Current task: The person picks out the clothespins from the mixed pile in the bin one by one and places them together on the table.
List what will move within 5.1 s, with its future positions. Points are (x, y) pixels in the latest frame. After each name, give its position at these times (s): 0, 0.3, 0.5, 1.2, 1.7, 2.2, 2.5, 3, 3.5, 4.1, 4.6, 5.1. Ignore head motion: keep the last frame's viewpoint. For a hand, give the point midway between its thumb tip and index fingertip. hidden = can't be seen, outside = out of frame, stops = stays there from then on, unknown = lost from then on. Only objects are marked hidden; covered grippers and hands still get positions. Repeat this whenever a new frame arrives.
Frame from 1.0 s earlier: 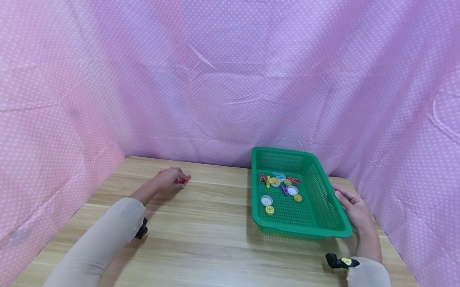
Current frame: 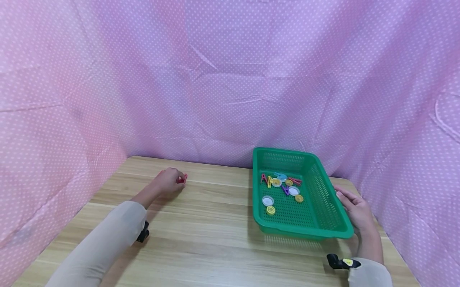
left hand: (180, 186) (180, 185) (180, 179) (192, 163) (213, 158) (241, 161) (254, 168) (270, 175) (280, 178) (284, 179) (285, 184) (281, 186)

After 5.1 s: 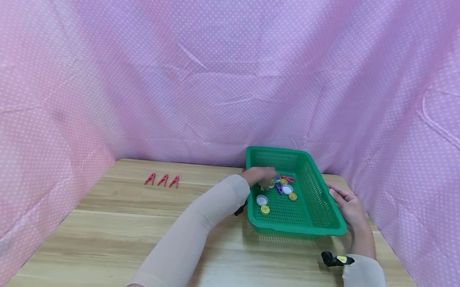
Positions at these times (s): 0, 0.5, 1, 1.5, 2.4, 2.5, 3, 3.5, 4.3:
light blue clothespin: (276, 180) (279, 188) (281, 191) (283, 192) (286, 191) (286, 191) (280, 185) (267, 180) (241, 178)
left hand: (275, 186) (280, 196) (285, 199) (286, 196) (287, 193) (286, 193) (280, 186) (268, 182) (241, 179)

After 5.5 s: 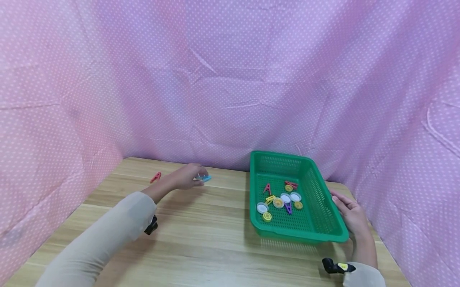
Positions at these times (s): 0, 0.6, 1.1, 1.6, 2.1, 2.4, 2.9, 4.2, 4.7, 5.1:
light blue clothespin: (205, 178) (197, 179) (198, 182) (197, 183) (197, 183) (196, 183) (194, 183) stops
left hand: (203, 182) (194, 184) (196, 187) (192, 188) (193, 188) (193, 189) (193, 188) (202, 172) (221, 169) (239, 174)

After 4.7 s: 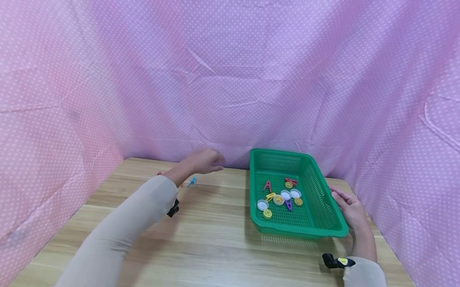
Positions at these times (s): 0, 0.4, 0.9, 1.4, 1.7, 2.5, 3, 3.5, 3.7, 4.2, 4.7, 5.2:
red clothespin: (267, 186) (267, 186) (267, 186) (267, 186) (267, 186) (270, 187) (272, 188) (276, 187) (276, 187) (276, 187) (280, 183) (282, 177)
left hand: (221, 168) (238, 172) (263, 178) (274, 182) (274, 185) (272, 190) (270, 193) (274, 191) (273, 192) (275, 190) (277, 189) (278, 184)

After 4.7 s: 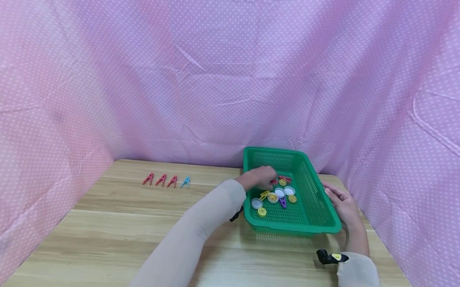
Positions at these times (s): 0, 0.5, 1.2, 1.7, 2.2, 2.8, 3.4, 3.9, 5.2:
red clothespin: (273, 182) (276, 176) (270, 173) (258, 174) (232, 174) (199, 184) (172, 190) (154, 195) (139, 193)
left hand: (271, 187) (272, 182) (265, 179) (252, 178) (226, 179) (195, 188) (168, 193) (152, 198) (135, 198)

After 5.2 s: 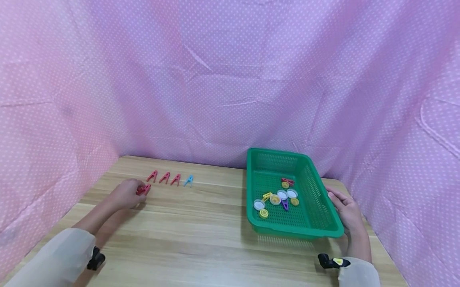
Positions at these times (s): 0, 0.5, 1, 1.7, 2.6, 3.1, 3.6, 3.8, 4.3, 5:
left hand: (139, 195) (140, 194) (139, 194) (140, 192) (155, 177) (175, 172) (194, 172) (201, 171) (225, 172) (259, 185)

